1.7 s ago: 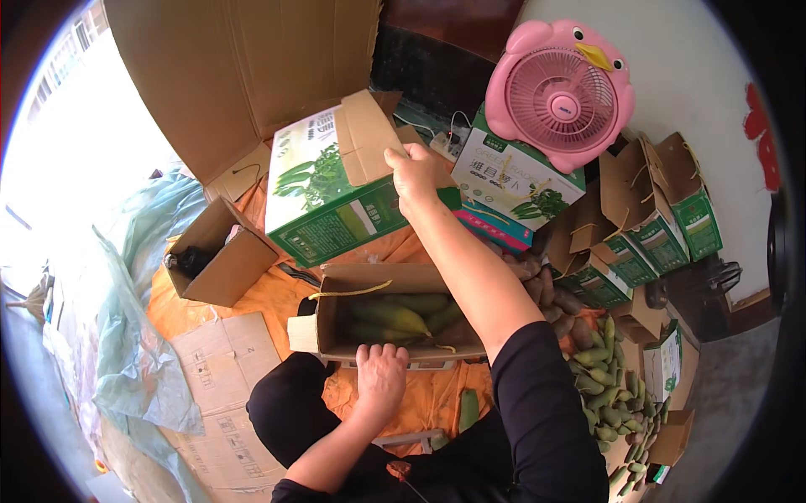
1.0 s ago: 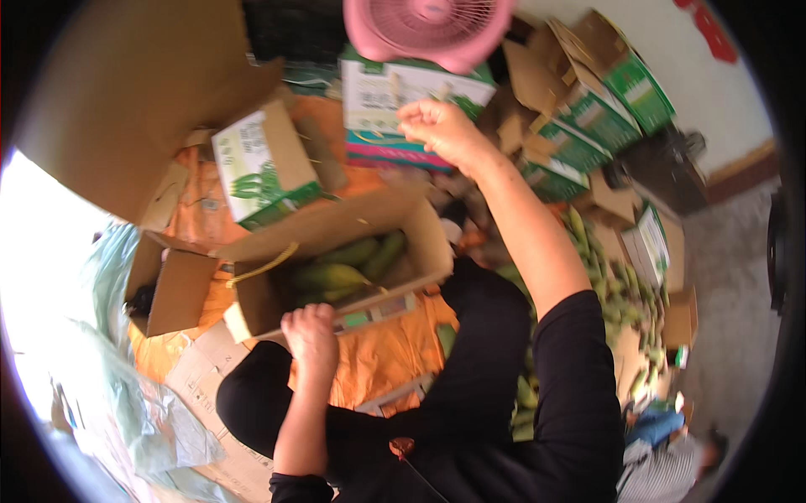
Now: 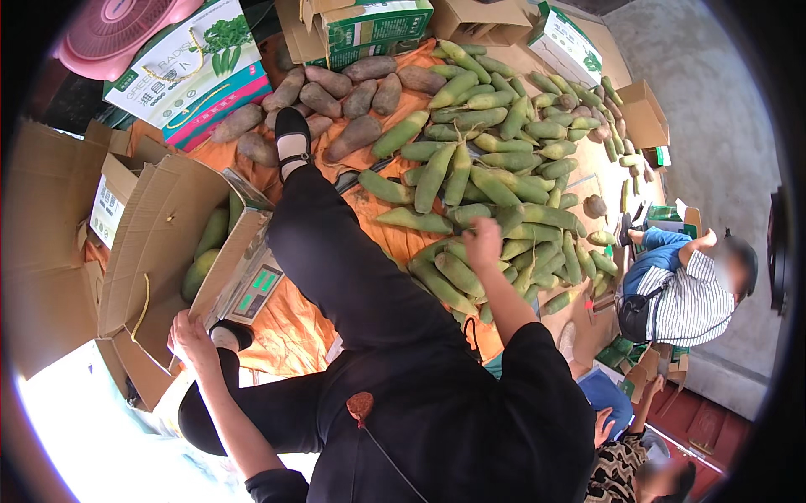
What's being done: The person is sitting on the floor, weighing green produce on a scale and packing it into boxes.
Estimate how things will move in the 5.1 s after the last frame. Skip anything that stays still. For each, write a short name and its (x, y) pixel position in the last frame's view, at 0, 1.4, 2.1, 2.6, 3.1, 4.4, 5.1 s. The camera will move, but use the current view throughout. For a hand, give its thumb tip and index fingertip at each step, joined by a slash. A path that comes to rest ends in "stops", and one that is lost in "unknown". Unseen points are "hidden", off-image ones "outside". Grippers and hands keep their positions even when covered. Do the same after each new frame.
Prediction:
green radish with yellow tip: (471, 215) (249, 97) (211, 263) stops
plump green radish: hidden hidden hidden (456, 273) (453, 258) (193, 151) (222, 222)
left hand: (197, 320)/(192, 314) (202, 312)/(198, 311) (204, 316)/(194, 307) (193, 321)/(175, 310) (197, 317)/(181, 307) (201, 322)/(187, 314) (194, 323)/(181, 316)
right hand: (468, 236)/(475, 222) (277, 99)/(314, 24) (376, 156)/(378, 142) (452, 224)/(457, 215) (450, 273)/(454, 247) (157, 211)/(165, 135) (357, 154)/(358, 135)

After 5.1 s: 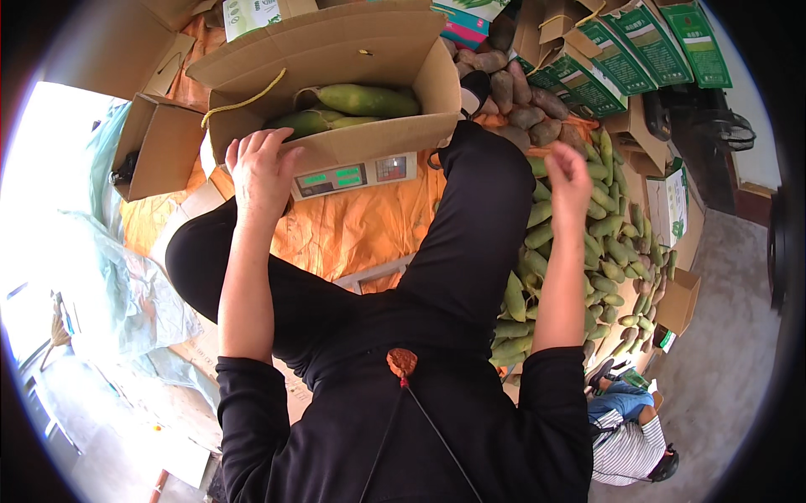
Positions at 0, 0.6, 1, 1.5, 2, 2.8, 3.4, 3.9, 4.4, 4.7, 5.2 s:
long green radish: (539, 213) (539, 213) (539, 213) (539, 213) (544, 218) (518, 51) (369, 111) stops
left hand: (295, 150)/(287, 132) (292, 146)/(286, 128) (296, 140)/(293, 123) (278, 142)/(274, 130) (281, 143)/(280, 132) (272, 139)/(268, 130) (259, 129)/(260, 120) (272, 126)/(276, 118) (272, 122)/(277, 113) (263, 126)/(265, 118) (268, 121)/(269, 112)
right hand: (548, 158)/(555, 147) (498, 257)/(495, 259) (462, 285)/(462, 281) (506, 243)/(515, 243) (519, 227)/(524, 234) (542, 126)/(540, 82) (543, 143)/(546, 129) (464, 265)/(463, 261) (450, 262)/(453, 256) stops

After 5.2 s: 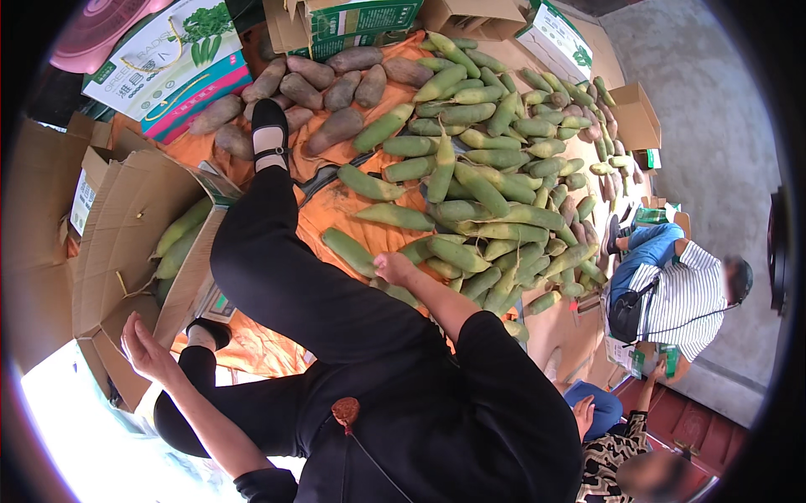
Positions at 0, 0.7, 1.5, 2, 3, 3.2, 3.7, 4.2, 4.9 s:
tapered green radish with yellow root: (442, 169) (442, 169) (442, 169) (442, 169) (445, 168) (442, 170) (382, 102) (141, 247) (155, 294)
left hand: (137, 323)/(134, 315) (134, 328)/(132, 319) (141, 317)/(139, 310) (137, 322)/(135, 313) (144, 321)/(142, 312) (145, 320)/(142, 312) (141, 322)/(137, 314) (125, 337)/(121, 331) (125, 335)/(123, 327)
right hand: (375, 272)/(376, 263) (403, 242)/(403, 238) (406, 234)/(405, 228) (410, 214)/(411, 207) (441, 174)/(453, 177) (429, 178)/(441, 179) (367, 125)/(380, 100) (149, 303)/(149, 272) (328, 123)/(330, 113)

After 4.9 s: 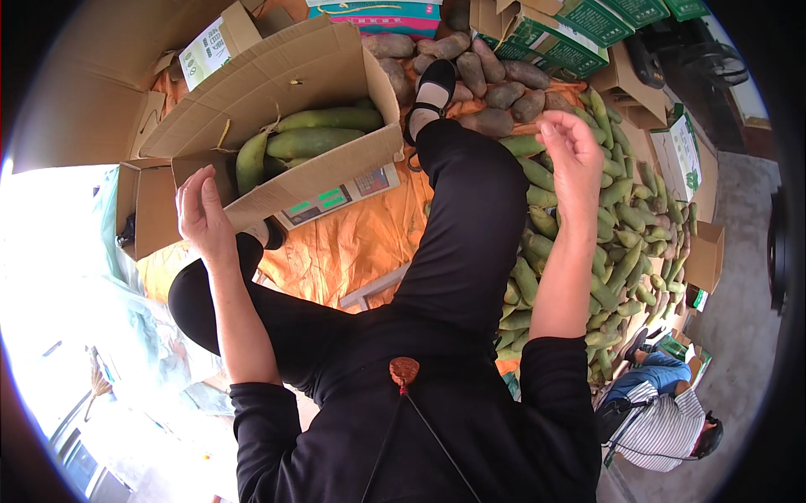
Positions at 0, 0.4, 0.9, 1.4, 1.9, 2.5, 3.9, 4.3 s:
open cardboard box with yellow handle: (280, 132) (280, 132) (280, 132) (280, 132) (280, 132) (280, 138) (289, 421) (250, 415)
left hand: (207, 179)/(209, 170) (210, 177)/(212, 168) (212, 178)/(214, 168) (212, 175)/(216, 164) (179, 189)/(159, 181) (210, 192)/(205, 212) (247, 417)/(245, 421) (225, 433)/(223, 435)
right hand: (545, 124)/(545, 117) (532, 123)/(534, 115) (391, 72)/(393, 61) (356, 80)/(364, 70) (353, 77)/(367, 59) (388, 92)/(410, 88) (275, 370)/(274, 360) (191, 286)/(196, 279)

